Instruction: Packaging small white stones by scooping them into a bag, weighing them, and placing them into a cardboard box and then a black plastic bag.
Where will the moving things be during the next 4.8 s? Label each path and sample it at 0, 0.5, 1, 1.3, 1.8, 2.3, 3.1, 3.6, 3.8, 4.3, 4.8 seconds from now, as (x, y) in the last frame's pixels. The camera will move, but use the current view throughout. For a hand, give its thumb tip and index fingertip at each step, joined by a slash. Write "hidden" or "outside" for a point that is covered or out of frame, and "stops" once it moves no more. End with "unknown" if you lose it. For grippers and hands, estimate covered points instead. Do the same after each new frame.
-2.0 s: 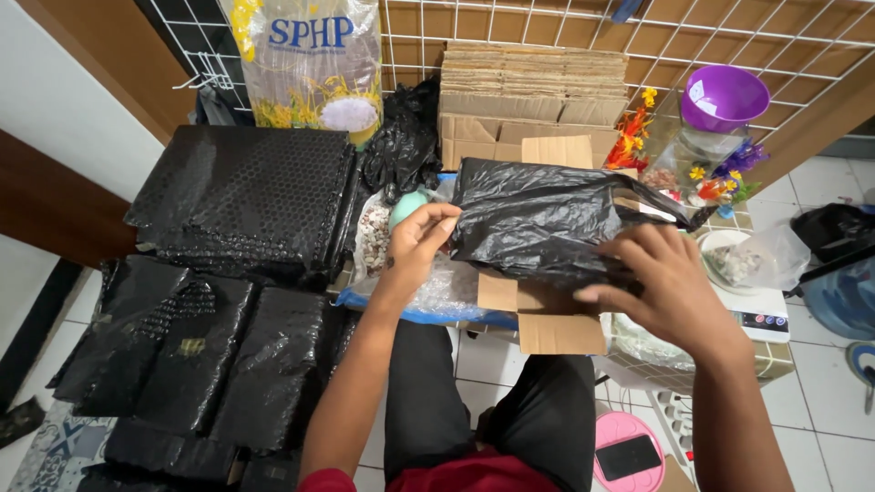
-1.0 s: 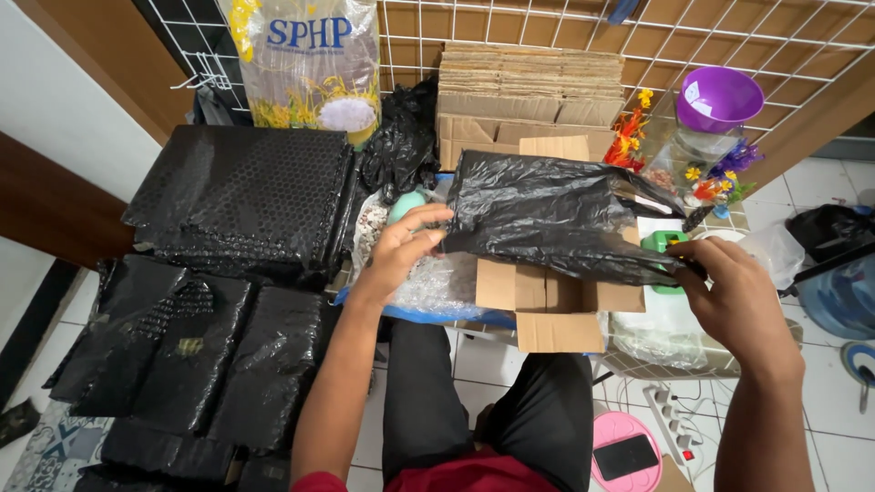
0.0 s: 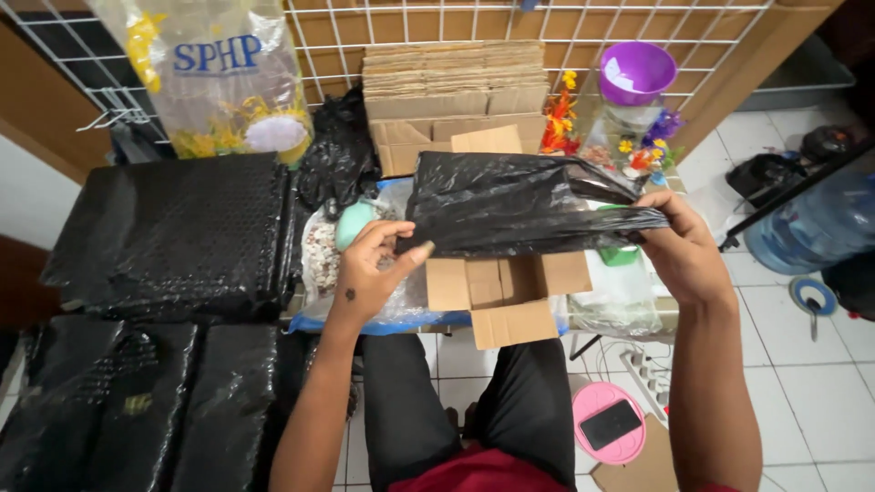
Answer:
black plastic carrier bag: (503, 205) (508, 208) (515, 230) (513, 228) (521, 236) (524, 248) (562, 232) (544, 233) (538, 239) (537, 250) (544, 246)
left hand: (422, 256)/(414, 231) (401, 240)/(416, 235) (451, 240)/(438, 213) (470, 180)/(459, 162) (462, 180)/(451, 183) (456, 177)/(450, 188) (498, 176)/(482, 179) (506, 179)/(498, 177) (502, 189)/(496, 187) (493, 188)/(484, 192) (503, 218)/(482, 198)
right hand: (644, 223)/(640, 210) (634, 259)/(638, 240) (629, 211)/(639, 172) (624, 201)/(619, 186) (648, 182)/(637, 185) (665, 160)/(662, 192) (731, 132)/(710, 166) (597, 200)/(596, 157) (565, 200)/(561, 159) (592, 212)/(591, 203) (620, 226)/(613, 201)

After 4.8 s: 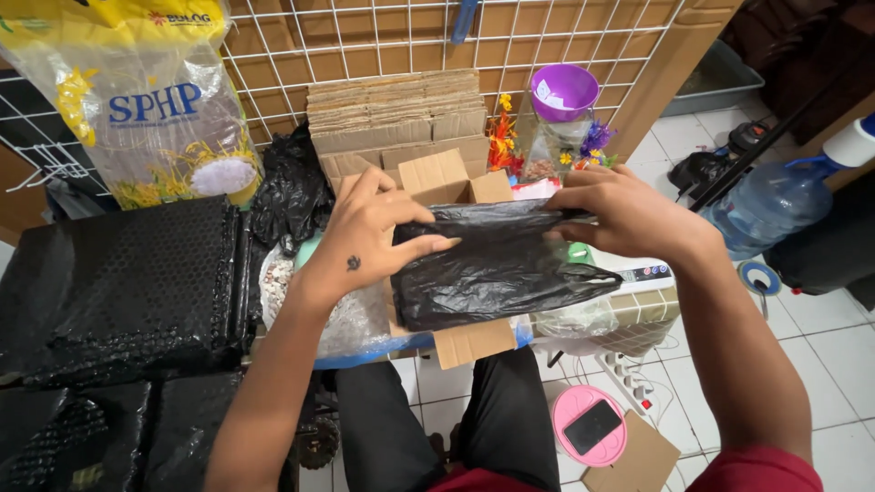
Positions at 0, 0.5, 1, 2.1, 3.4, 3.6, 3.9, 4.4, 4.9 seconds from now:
black plastic carrier bag: (489, 264) (491, 256) (495, 253) (475, 264) (517, 243) (513, 236) (512, 222) (480, 260) (487, 267)
left hand: (447, 242)/(426, 224) (439, 266)/(432, 250) (427, 258)/(420, 248) (410, 255)/(403, 251) (441, 218)/(445, 183) (436, 227)/(446, 187) (435, 230)/(447, 196) (443, 224)/(447, 214) (461, 311)/(454, 258)
right hand: (560, 237)/(552, 214) (571, 255)/(548, 234) (570, 265)/(562, 231) (555, 251)/(576, 245) (612, 169)/(625, 177) (577, 180)/(595, 150) (477, 300)/(467, 263) (474, 279)/(468, 245) (476, 269)/(474, 217)

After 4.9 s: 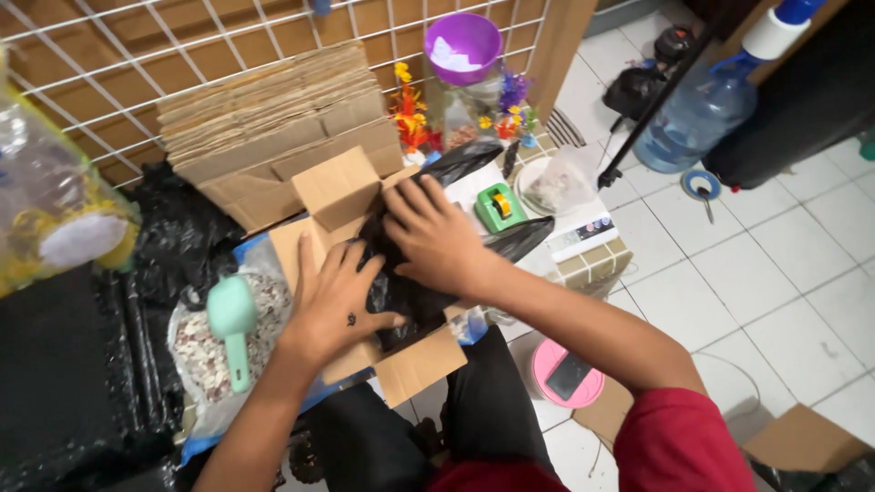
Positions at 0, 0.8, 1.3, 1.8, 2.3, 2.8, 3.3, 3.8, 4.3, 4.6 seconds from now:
black plastic carrier bag: (417, 267) (414, 230) stops
clear bag of small white stones: (562, 180) (562, 180) (558, 188) (552, 185) (556, 181) (556, 180) (565, 169) (565, 171) (578, 158) (584, 153)
left hand: (398, 323)/(379, 265) (497, 208)/(485, 185) (565, 156)/(551, 135) (544, 153)/(538, 148) (540, 149)/(534, 147) (545, 163)/(534, 151) (567, 138)/(564, 138) (553, 136)/(554, 130) (550, 109)/(555, 104) (554, 99)/(562, 110)
right hand: (406, 272)/(387, 217) (551, 117)/(561, 88) (592, 167)/(597, 150) (579, 169)/(582, 164) (586, 167)/(584, 157) (581, 168)/(586, 162) (600, 150)/(593, 152) (587, 149)/(595, 129) (622, 116)/(625, 109) (641, 111)/(647, 103)

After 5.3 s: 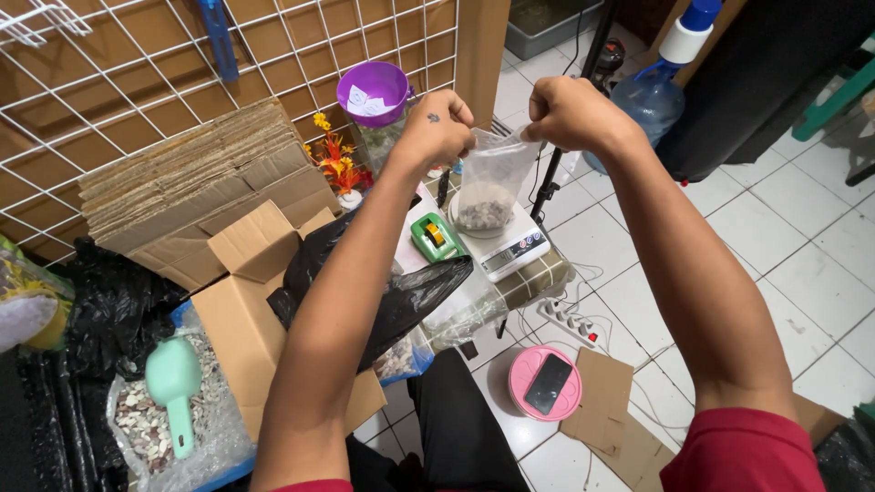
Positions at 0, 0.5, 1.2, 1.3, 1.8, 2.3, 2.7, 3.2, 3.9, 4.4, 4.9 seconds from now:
clear bag of small white stones: (492, 183) (489, 179) (491, 180) (492, 179) (493, 176) (495, 179) (492, 178) (474, 91) (197, 257) (144, 310) (152, 321)
left hand: (466, 143)/(466, 127) (449, 130)/(463, 140) (443, 123)/(458, 132) (443, 124)/(458, 131) (453, 132)/(465, 131) (480, 154)/(480, 129) (492, 129)/(477, 129) (461, 75)/(412, 7) (227, 317)/(212, 250) (157, 368)/(193, 355) (142, 388)/(177, 358)
right hand: (533, 139)/(546, 128) (527, 135)/(537, 124) (526, 140)/(540, 129) (528, 137)/(543, 127) (535, 126)/(544, 117) (540, 128)/(542, 112) (541, 134)/(546, 132) outside (169, 157)/(195, 159) (118, 215)/(138, 219) (144, 192)/(171, 203)

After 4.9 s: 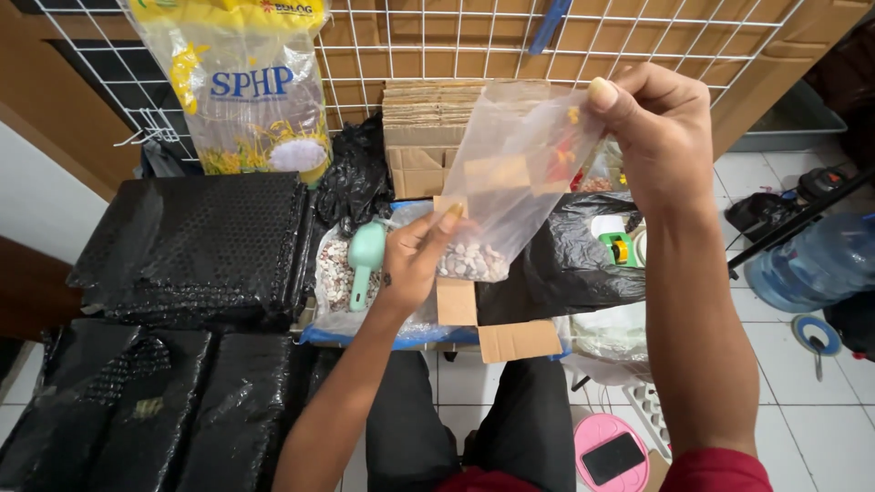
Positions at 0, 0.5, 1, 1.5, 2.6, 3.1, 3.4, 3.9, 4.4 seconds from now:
clear bag of small white stones: (506, 180) (488, 175) (507, 186) (500, 212) (495, 268) (492, 277) stops
left hand: (452, 224)/(470, 220) (439, 213)/(461, 223) (455, 221)/(467, 236) (475, 230)/(462, 258) (464, 215)/(466, 216) (486, 250)/(470, 231) (471, 242)/(469, 241) (482, 257)/(474, 242) (487, 264)/(470, 237)
right hand: (603, 90)/(603, 106) (548, 215)/(532, 176) (537, 223)/(529, 246) (547, 228)/(566, 208) (507, 281)/(508, 256) (527, 248)/(523, 225) (532, 246)/(531, 225) (532, 248)/(539, 220) (527, 251)/(531, 222)

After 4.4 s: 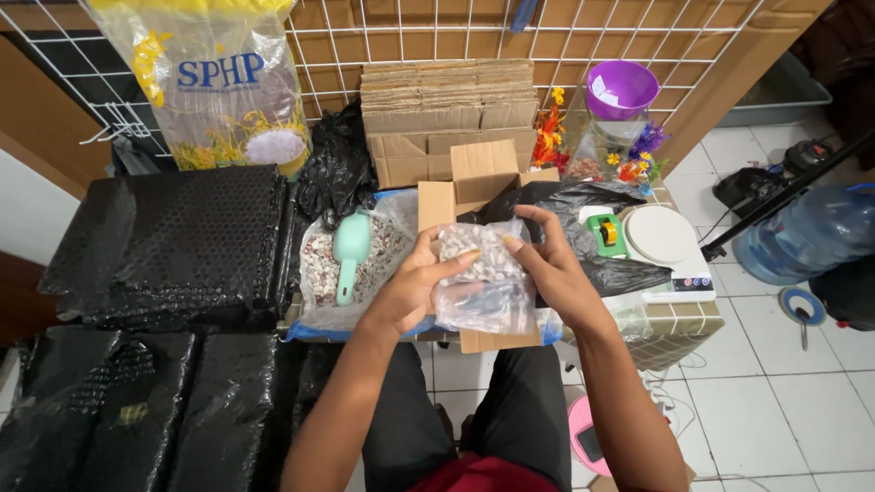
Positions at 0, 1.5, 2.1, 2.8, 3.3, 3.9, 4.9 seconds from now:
black plastic carrier bag: (571, 239) (571, 239) (571, 239) (571, 239) (571, 239) (560, 267) (559, 230)
clear bag of small white stones: (484, 273) (469, 248) (473, 229) (469, 229) (505, 256) (600, 240) (679, 229)
left hand: (474, 256)/(456, 227) (443, 236)/(428, 210) (452, 250)/(434, 202) (451, 226)/(434, 198) (487, 241)/(490, 206) (580, 201)/(576, 177) (618, 304)/(631, 286)
right hand: (514, 241)/(518, 210) (517, 293)/(493, 258) (525, 227)/(515, 244) (516, 234)/(525, 221) (515, 282)/(515, 190) (608, 260)/(597, 250) (688, 234)/(675, 235)

